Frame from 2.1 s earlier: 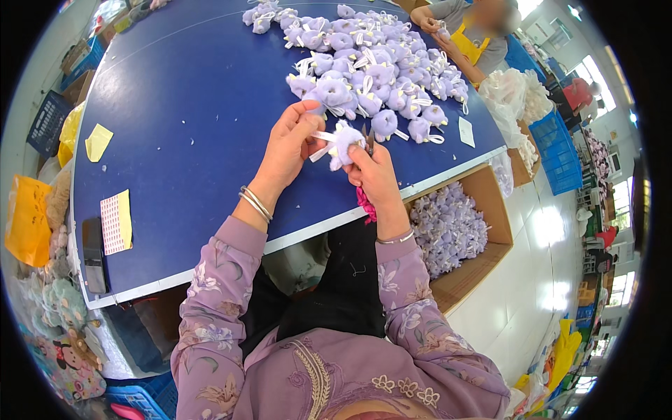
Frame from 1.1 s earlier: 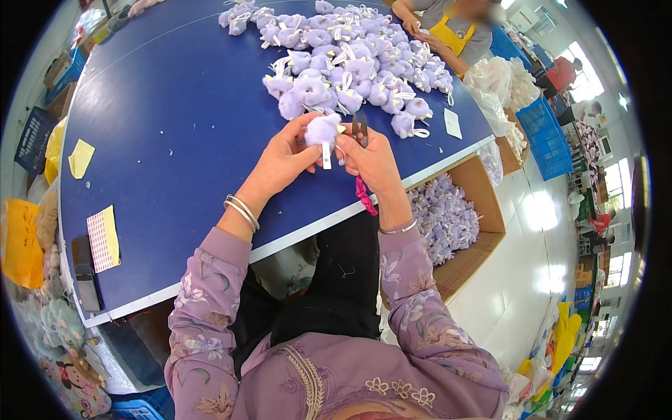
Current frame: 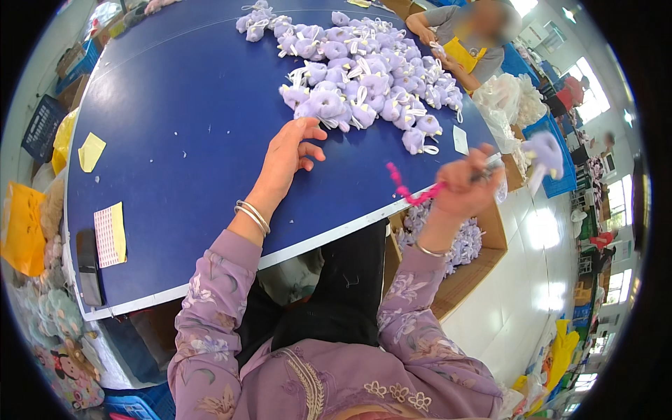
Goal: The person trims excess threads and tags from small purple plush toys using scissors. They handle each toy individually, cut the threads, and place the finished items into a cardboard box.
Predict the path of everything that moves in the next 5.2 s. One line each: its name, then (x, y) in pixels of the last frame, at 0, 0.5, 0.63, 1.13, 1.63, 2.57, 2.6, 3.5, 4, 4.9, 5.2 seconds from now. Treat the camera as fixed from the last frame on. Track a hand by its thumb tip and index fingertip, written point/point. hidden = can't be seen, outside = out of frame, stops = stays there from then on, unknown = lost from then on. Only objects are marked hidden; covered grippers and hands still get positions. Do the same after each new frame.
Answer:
thread snips with pink cord: (483, 171) (366, 123) (364, 123) (367, 133) (470, 154) (367, 136) (367, 136) (388, 123) (312, 131) (358, 127) (354, 133)
small purple plush toy: hidden (342, 115) (342, 115) (327, 136) (536, 123) hidden hidden hidden hidden hidden hidden
small purple plush toy: (326, 104) (326, 104) (326, 104) (326, 104) (326, 104) (319, 138) (319, 138) (567, 237) hidden hidden hidden
small purple plush toy: (306, 112) (306, 112) (306, 112) (306, 112) (306, 112) (306, 112) (306, 112) (306, 112) (297, 117) (314, 136) (313, 138)
left hand: (300, 119)/(317, 124) (301, 124)/(314, 127) (306, 124)/(317, 129) (334, 146)/(334, 125) (300, 117)/(312, 114) (332, 147)/(327, 124) (332, 147)/(328, 125) (276, 112)/(286, 109) (286, 127)/(284, 111) (323, 147)/(325, 121) (317, 138)/(323, 124)
right hand: (502, 170)/(488, 152) (354, 125)/(363, 124) (354, 124)/(361, 123) (354, 134)/(350, 147) (469, 136)/(450, 125) (339, 148)/(345, 126) (340, 149)/(346, 124) (361, 123)/(365, 120) (309, 135)/(314, 118) (339, 135)/(336, 141) (334, 140)/(333, 144)

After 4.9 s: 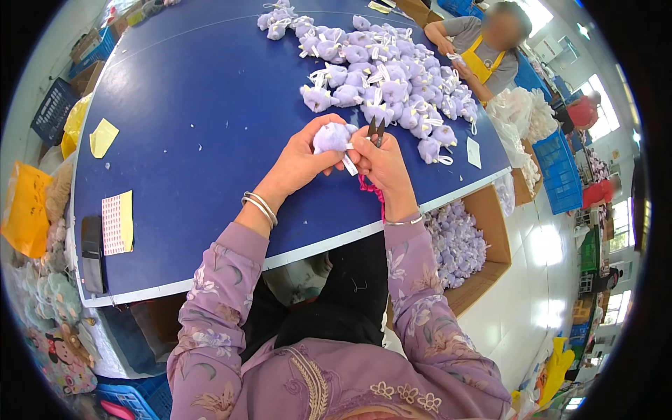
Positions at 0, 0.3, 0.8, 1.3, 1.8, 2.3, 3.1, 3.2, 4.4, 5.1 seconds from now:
thread snips with pink cord: (376, 132) (372, 138) (442, 126) (538, 145) (464, 128) (397, 105) (393, 105) (403, 110) (356, 139) (346, 143)
small purple plush toy: (332, 139) (331, 140) (421, 97) (488, 132) hidden hidden hidden hidden hidden hidden
small white plush toy: hidden hidden hidden hidden hidden (183, 320) hidden hidden (219, 226) (354, 118)
left hand: (341, 150)/(343, 124) (335, 141)/(341, 127) (315, 116)/(330, 114) (318, 122)/(334, 130) (328, 130)/(339, 135) (363, 141)/(360, 128) (196, 300)/(197, 302) (201, 297)/(199, 298) (252, 223)/(251, 174) (326, 118)/(338, 100)
right hand: (357, 139)/(354, 145) (351, 144)/(350, 148) (437, 114)/(428, 109) (523, 125)/(518, 131) (448, 122)/(451, 117) (375, 113)/(390, 97) (370, 113)/(381, 109) (378, 117)/(389, 114) (341, 144)/(350, 128) (333, 149)/(340, 134)

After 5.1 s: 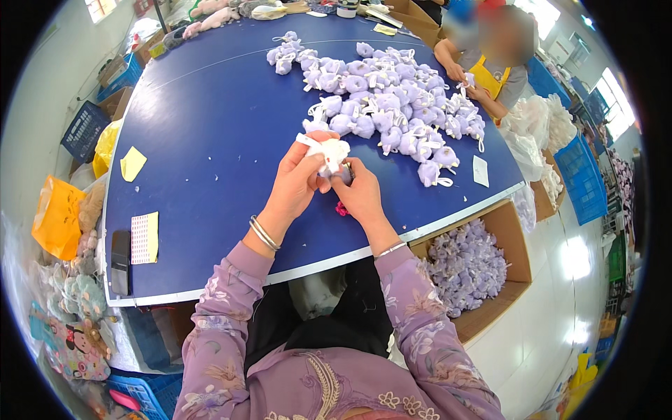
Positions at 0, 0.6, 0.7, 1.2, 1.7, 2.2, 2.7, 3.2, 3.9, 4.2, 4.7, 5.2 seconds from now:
thread snips with pink cord: (348, 171) (347, 171) (346, 171) (346, 165) (341, 165) (346, 166) (376, 145) (383, 149) (423, 157) (423, 121) (435, 144) (453, 136)
small white plush toy: (331, 153) (341, 140) (340, 139) (348, 115) (353, 114) (356, 112) (366, 119) (382, 123) (388, 126) (405, 134) (408, 132) (433, 131)
small purple plush toy: (342, 174) (341, 174) (341, 173) (343, 166) (342, 166) (347, 167) (374, 155) (383, 157) (396, 177) stops
left hand: (317, 153)/(328, 135) (319, 128)/(339, 125) (317, 127)/(338, 124) (322, 102)/(339, 98) (328, 100)/(345, 98) (333, 98)/(348, 97) (342, 106)/(360, 106) (369, 113)/(377, 112) (380, 122)/(382, 115) (393, 123)/(395, 119) (396, 125)/(398, 119) (423, 121)/(424, 123)
right hand: (335, 178)/(342, 163) (333, 178)/(341, 166) (333, 178)/(341, 165) (332, 173)/(342, 162) (330, 173)/(339, 162) (337, 173)/(344, 163) (365, 162)/(373, 123) (374, 163)/(382, 125) (406, 166)/(415, 146) (402, 126)/(405, 136) (423, 138)/(419, 144) (436, 131)/(436, 134)

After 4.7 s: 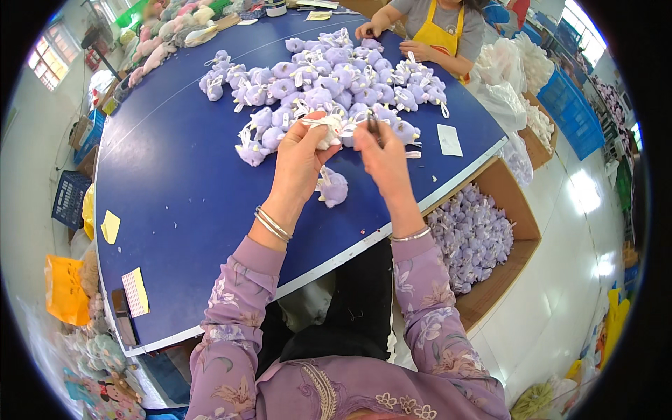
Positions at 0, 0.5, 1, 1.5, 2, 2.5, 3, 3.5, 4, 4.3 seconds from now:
thread snips with pink cord: (375, 130) (397, 113) (411, 105) (425, 90) (408, 94) (255, 154) (246, 155) (249, 153) (273, 146) (283, 134)
small white plush toy: (329, 131) (362, 119) (374, 114) (390, 85) (386, 5) hidden hidden hidden hidden hidden
small purple plush toy: (333, 187) (333, 187) (333, 187) (333, 187) (332, 187) (231, 153) (241, 152) (245, 150) (237, 151) (236, 160)
left hand: (321, 124)/(325, 115) (354, 108)/(358, 110) (378, 102)/(369, 103) (289, 126)/(295, 120) (338, 208)/(342, 171) (252, 166)/(225, 137) (249, 171)/(218, 139) (251, 167)/(222, 136) (252, 162)/(246, 137) (260, 159)/(253, 135)
right hand: (356, 129)/(358, 135) (374, 114)/(376, 117) (388, 104)/(390, 106) (407, 83)/(405, 87) (388, 90)/(384, 89) (238, 162)/(253, 152) (237, 168)/(246, 159) (238, 166)/(246, 158) (262, 159)/(262, 153) (276, 147)/(269, 139)

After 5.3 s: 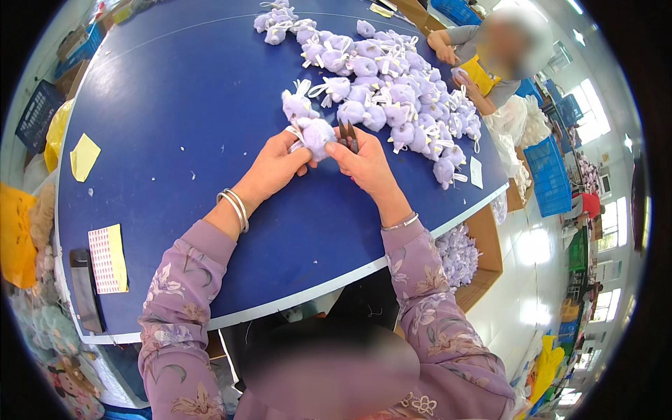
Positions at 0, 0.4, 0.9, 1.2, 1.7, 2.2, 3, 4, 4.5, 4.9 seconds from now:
thread snips with pink cord: (348, 138) (345, 140) (420, 150) (352, 113) (352, 105) (334, 114) (359, 110) (370, 114) (339, 119) (343, 119)
small purple plush toy: (317, 138) (316, 141) (422, 113) (531, 227) hidden hidden hidden hidden hidden hidden
small purple plush toy: (297, 106) (297, 106) (297, 106) (298, 108) (313, 114) (301, 128) hidden hidden hidden hidden
small purple plush toy: (352, 112) (352, 112) (352, 112) (352, 112) (352, 112) (352, 112) (332, 114) (489, 275) hidden hidden
small purple plush toy: hidden hidden hidden hidden hidden hidden hidden (358, 116) (319, 132) (318, 139)
left hand: (312, 153)/(321, 134) (320, 153)/(325, 132) (322, 144)/(311, 116) (290, 119)/(285, 96) (313, 138)/(307, 101) (304, 121)/(313, 113) (317, 134)/(314, 99) (314, 127)/(316, 105) (326, 143)/(325, 117) (320, 144)/(326, 122)
right hand: (327, 146)/(328, 143) (326, 148)/(326, 148) (421, 132)/(419, 144) (334, 112)/(334, 102) (337, 110)/(334, 116) (322, 120)/(316, 124) (349, 118)/(352, 114) (351, 124)/(362, 101) (324, 120)/(317, 129) (324, 122)/(324, 130)

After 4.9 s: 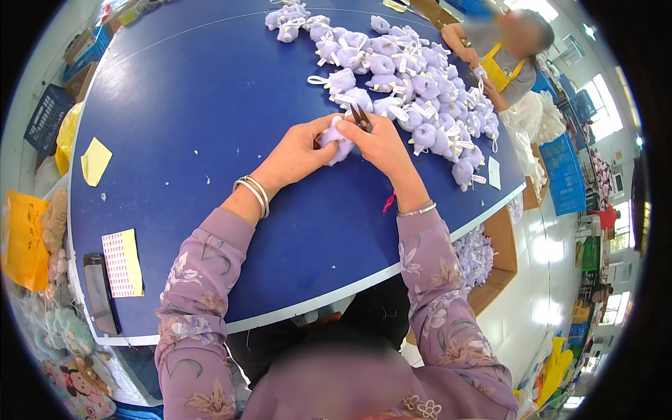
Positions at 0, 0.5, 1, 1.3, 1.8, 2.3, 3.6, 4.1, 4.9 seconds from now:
thread snips with pink cord: (361, 120) (467, 124) (376, 115) (363, 122) (375, 106) (440, 100) (364, 108) (355, 115) (348, 115)
small purple plush toy: (336, 141) (586, 135) hidden hidden hidden hidden hidden hidden hidden
small purple plush toy: (388, 109) (388, 109) (362, 111) (337, 125) (326, 133) (405, 85) hidden hidden hidden
small purple plush toy: (356, 101) (356, 101) (356, 101) (356, 101) (356, 101) (356, 101) (325, 111) (328, 115) (323, 120)
left hand: (338, 146)/(343, 122) (328, 121)/(324, 97) (333, 136)/(324, 105) (335, 139)/(324, 103) (341, 142)/(340, 138) (312, 107)/(332, 114) (320, 111)/(326, 114) (313, 104)/(313, 113) (311, 104)/(311, 120)
right hand: (342, 124)/(341, 131) (474, 106)/(448, 90) (366, 117)/(373, 104) (352, 123)/(355, 125) (356, 110)/(352, 114) (416, 99)/(401, 96) (348, 110)/(344, 116) (333, 122)/(341, 115) (327, 123)/(331, 117)

